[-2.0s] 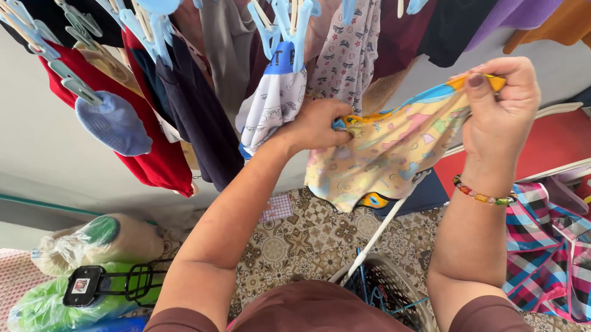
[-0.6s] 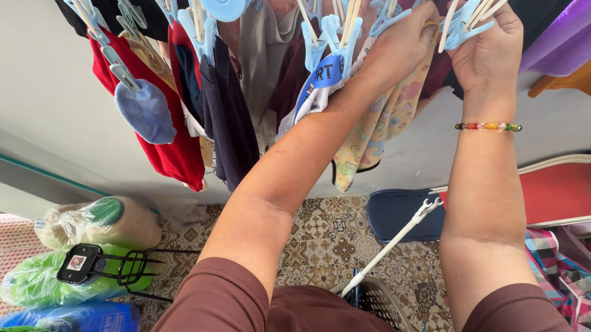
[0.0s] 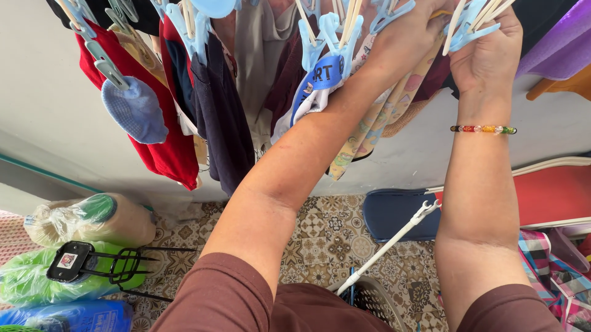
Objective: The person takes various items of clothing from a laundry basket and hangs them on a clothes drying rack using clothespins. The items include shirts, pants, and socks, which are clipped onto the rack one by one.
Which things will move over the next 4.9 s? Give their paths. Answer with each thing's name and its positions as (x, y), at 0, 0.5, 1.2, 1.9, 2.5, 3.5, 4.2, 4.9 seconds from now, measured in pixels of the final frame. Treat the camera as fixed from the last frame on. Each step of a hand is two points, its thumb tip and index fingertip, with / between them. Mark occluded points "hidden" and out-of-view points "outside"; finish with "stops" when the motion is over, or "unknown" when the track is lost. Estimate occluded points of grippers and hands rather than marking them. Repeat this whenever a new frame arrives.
pastel yellow printed garment: (388, 109) (392, 127) hidden hidden hidden hidden hidden hidden
left hand: (447, 13)/(454, 2) (428, 73)/(419, 54) (190, 266)/(188, 262) outside outside unknown
right hand: (474, 5)/outside (422, 78)/(416, 66) (305, 251)/(303, 246) (209, 292)/(210, 283) (212, 299)/(210, 289) (221, 284)/(218, 276) (217, 297)/(213, 288) (222, 313)/(219, 303)

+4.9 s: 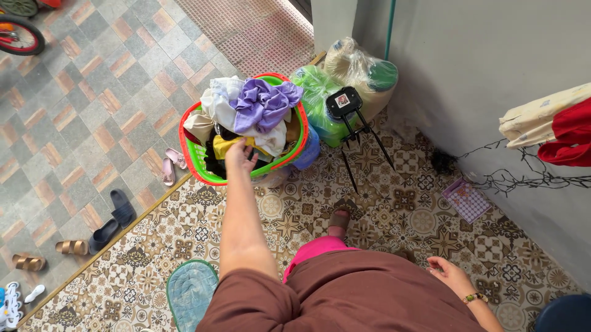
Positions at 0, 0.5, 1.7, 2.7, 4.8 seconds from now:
small bright yellow pants: (231, 145) (320, 184) outside outside outside
left hand: (243, 137)/(244, 135) (234, 133)/(235, 110) outside (515, 280)/(522, 286) unknown
right hand: (422, 264)/(420, 253) (418, 239)/(414, 226) outside outside/(561, 331) unknown

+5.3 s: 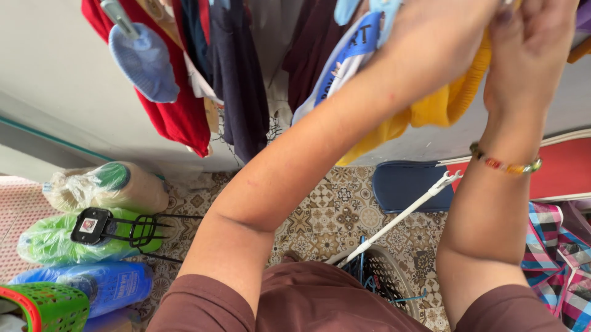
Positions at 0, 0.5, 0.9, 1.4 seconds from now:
small bright yellow pants: (427, 109) (395, 139) hidden hidden
left hand: (491, 8)/outside (383, 138)/(395, 80) (189, 246)/(188, 232) outside
right hand: (498, 27)/outside (430, 119)/(419, 103) (315, 223)/(311, 217) (239, 258)/(235, 252)

